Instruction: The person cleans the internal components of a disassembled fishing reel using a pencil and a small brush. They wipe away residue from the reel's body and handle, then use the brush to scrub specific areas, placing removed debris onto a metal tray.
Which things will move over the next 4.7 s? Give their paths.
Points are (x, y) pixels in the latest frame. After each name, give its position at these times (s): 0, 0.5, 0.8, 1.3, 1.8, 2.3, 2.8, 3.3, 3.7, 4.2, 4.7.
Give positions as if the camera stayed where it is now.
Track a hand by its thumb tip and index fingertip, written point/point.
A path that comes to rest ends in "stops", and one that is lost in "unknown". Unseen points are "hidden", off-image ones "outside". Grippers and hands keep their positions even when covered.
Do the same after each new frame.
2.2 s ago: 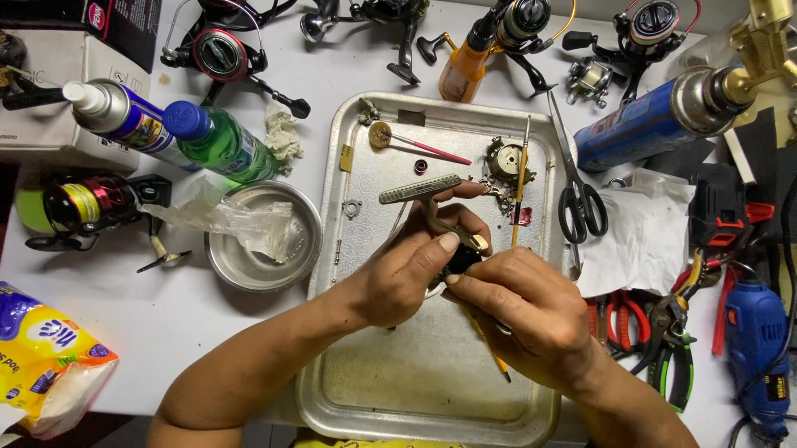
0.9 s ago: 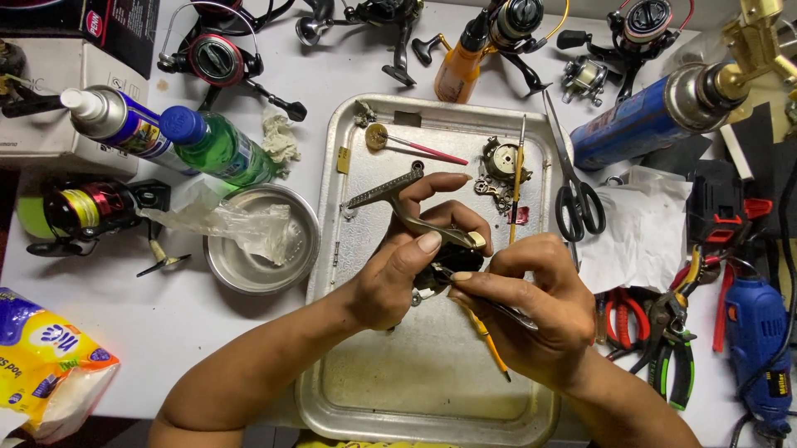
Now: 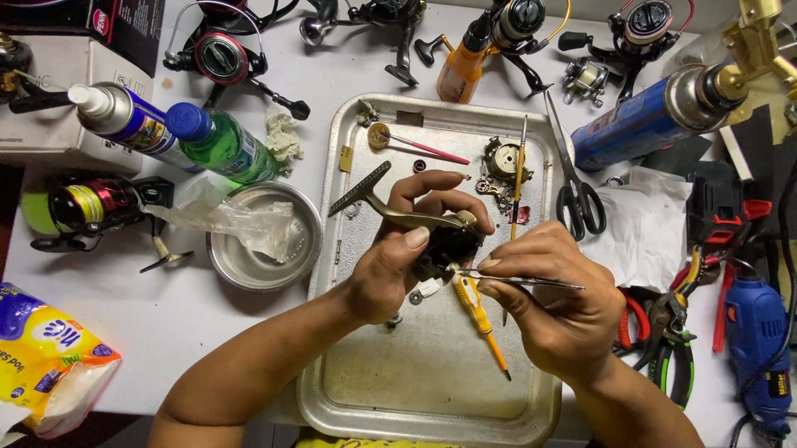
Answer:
metal tweezers: (523, 280) (507, 282) (507, 278) (504, 298) (507, 317) (529, 272) (515, 283) (514, 285) (511, 290) (509, 284) (516, 268)
left hand: (422, 232)/(457, 187) (438, 251)/(479, 202) (436, 252)/(479, 204) (438, 242)/(483, 200) (440, 239)/(478, 187) (435, 248)/(485, 193) (439, 249)/(485, 195) (443, 250)/(488, 195) (441, 238)/(480, 182) (433, 242)/(481, 187) (433, 247)/(479, 190)
right hand: (482, 288)/(493, 273) (464, 273)/(473, 263) (463, 269)/(475, 258) (463, 278)/(472, 265) (463, 281)/(470, 269) (490, 279)/(497, 264) (466, 276)/(473, 263) (473, 276)/(473, 261) (468, 290)/(468, 277) (467, 283)/(471, 268) (486, 275)/(486, 271)

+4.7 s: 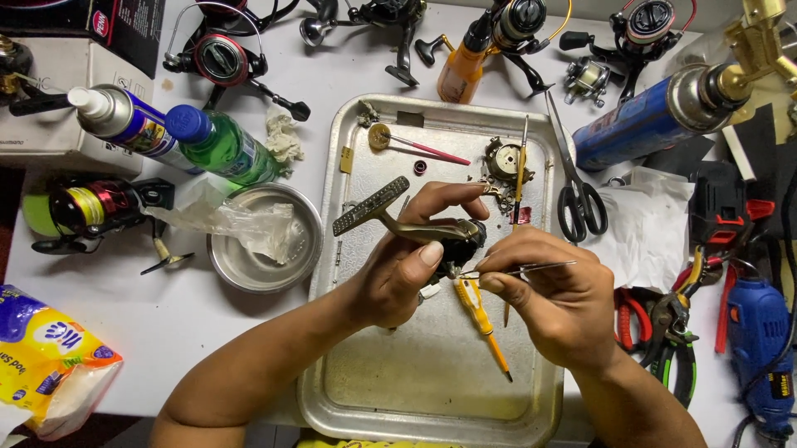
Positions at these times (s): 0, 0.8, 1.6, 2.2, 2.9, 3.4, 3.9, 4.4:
fishing reel body with metal foot: (448, 239) (448, 239) (451, 235) (445, 233) (435, 238) (431, 253) (439, 267) (449, 276)
metal tweezers: (517, 270) (511, 263) (506, 266) (509, 240) (560, 244) (535, 256) (530, 252) (529, 251)
left hand: (433, 249)/(479, 192) (442, 246)/(484, 193) (442, 242)/(479, 187) (444, 245)/(474, 181) (426, 227)/(477, 183) (489, 268)/(494, 246) (484, 260)/(490, 245) (487, 262)/(491, 250)
right hand: (486, 278)/(487, 273) (475, 275)/(475, 268) (462, 264)/(471, 256) (477, 250)/(475, 247) (536, 255)/(532, 246) (493, 259)/(492, 253) (496, 251)/(490, 243) (499, 249)/(494, 244)

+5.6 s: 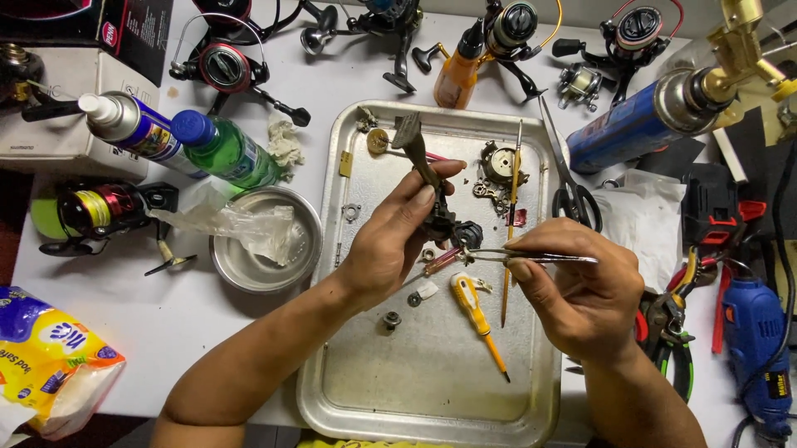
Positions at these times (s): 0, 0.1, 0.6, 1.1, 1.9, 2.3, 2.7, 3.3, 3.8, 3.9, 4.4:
fishing reel body with metal foot: (436, 205) (439, 209) (440, 208) (436, 227) (432, 209) (443, 227) (439, 230) (448, 233) (448, 240) (449, 240) (451, 250)
metal tweezers: (533, 256) (539, 259) (537, 281) (523, 273) (502, 276) (508, 267) (479, 249) (523, 240) stops
left hand: (429, 192)/(458, 167) (435, 196)/(460, 174) (440, 214)/(463, 186) (449, 228)/(460, 190) (443, 216)/(449, 177) (453, 234)/(451, 198) (453, 222)/(443, 190) (470, 254)/(452, 230) (465, 260)/(451, 246) (463, 262)/(449, 246) (465, 270)/(454, 257)
right hand: (517, 264)/(520, 248) (521, 267)/(523, 250) (519, 280)/(527, 265) (497, 265)/(505, 252) (479, 264)/(492, 250) (487, 259)/(494, 246) (478, 248)/(480, 244) (500, 239)/(488, 239) (502, 246)/(486, 242) stops

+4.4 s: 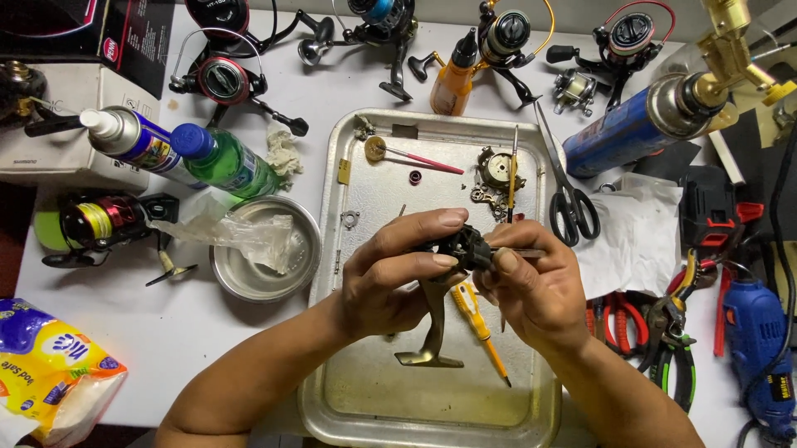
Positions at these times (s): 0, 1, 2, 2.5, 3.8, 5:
fishing reel body with metal foot: (448, 259) (437, 224) (441, 225) (428, 223) (428, 228) (437, 249)
metal tweezers: (521, 253) (503, 281) (515, 266) (502, 235) (514, 241) (509, 274)
left hand: (463, 278)/(451, 266) (448, 244)/(432, 199) (437, 230)/(429, 185) (439, 220)/(433, 181) (444, 223)/(433, 190) (439, 227)/(434, 233)
right hand: (504, 255)/(486, 246) (487, 278)/(498, 264) (483, 253)/(484, 242) (492, 237)/(483, 237) (498, 243)/(490, 237) (489, 280)/(488, 272)

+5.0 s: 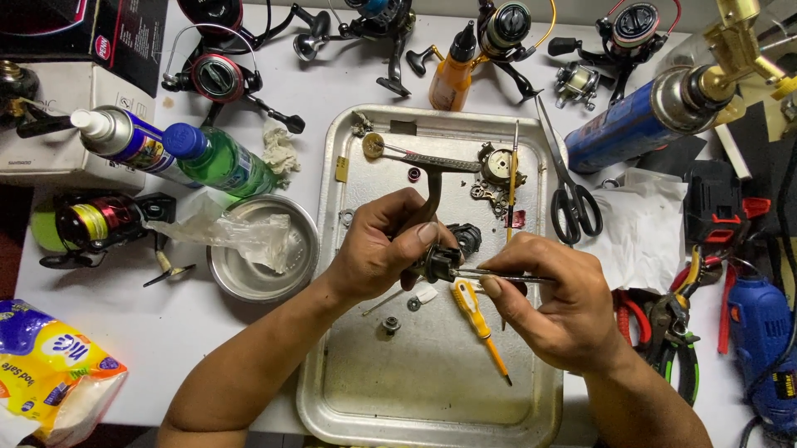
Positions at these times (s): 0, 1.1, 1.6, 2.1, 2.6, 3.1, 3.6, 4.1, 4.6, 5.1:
fishing reel body with metal foot: (433, 249) (426, 245) (426, 241) (430, 251) (429, 246) (431, 248) (436, 254) (443, 246) (458, 254) (442, 261)
metal tweezers: (506, 275) (499, 270) (508, 275) (503, 277) (520, 274) (479, 261) (491, 282) (513, 280) (514, 293) (530, 282)
left hand: (435, 227)/(430, 233) (426, 241)/(422, 242) (428, 230)/(425, 234) (433, 243)/(424, 246) (440, 209)/(449, 222) (443, 213)/(448, 222) (438, 225)/(447, 226) (436, 252)/(455, 236) (448, 263)/(456, 247) (448, 296)/(450, 226)
right hand: (485, 281)/(485, 273) (475, 267)/(466, 263) (492, 279)/(492, 268) (486, 275)/(479, 272) (504, 275)/(508, 264) (480, 272)/(482, 271) (478, 285)/(487, 274) (495, 280)/(505, 272) (495, 295)/(498, 278) (524, 287)/(530, 276)

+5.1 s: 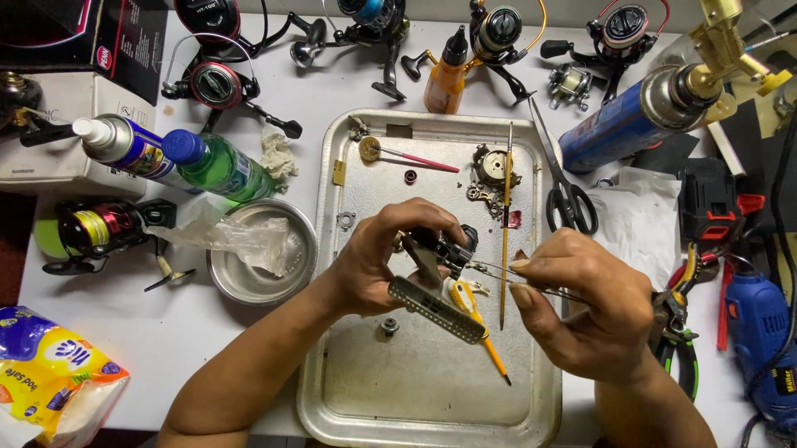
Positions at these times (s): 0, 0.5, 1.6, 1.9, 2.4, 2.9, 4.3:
fishing reel body with metal foot: (436, 259) (436, 258) (441, 257) (446, 257) (437, 253) (438, 265) (409, 284)
metal tweezers: (523, 279) (532, 272) (492, 254) (489, 258) (495, 251) (522, 264) (488, 282)
left hand: (442, 293)/(443, 225) (450, 278)/(439, 218) (456, 270)/(440, 199) (450, 269)/(432, 185) (455, 266)/(432, 184) (458, 286)/(436, 216) (396, 239)/(439, 190)
right hand: (517, 284)/(523, 273) (527, 278)/(527, 264) (495, 260)/(496, 248) (484, 267)/(486, 254) (501, 260)/(504, 250) (510, 271)/(510, 259) (474, 289)/(477, 276)

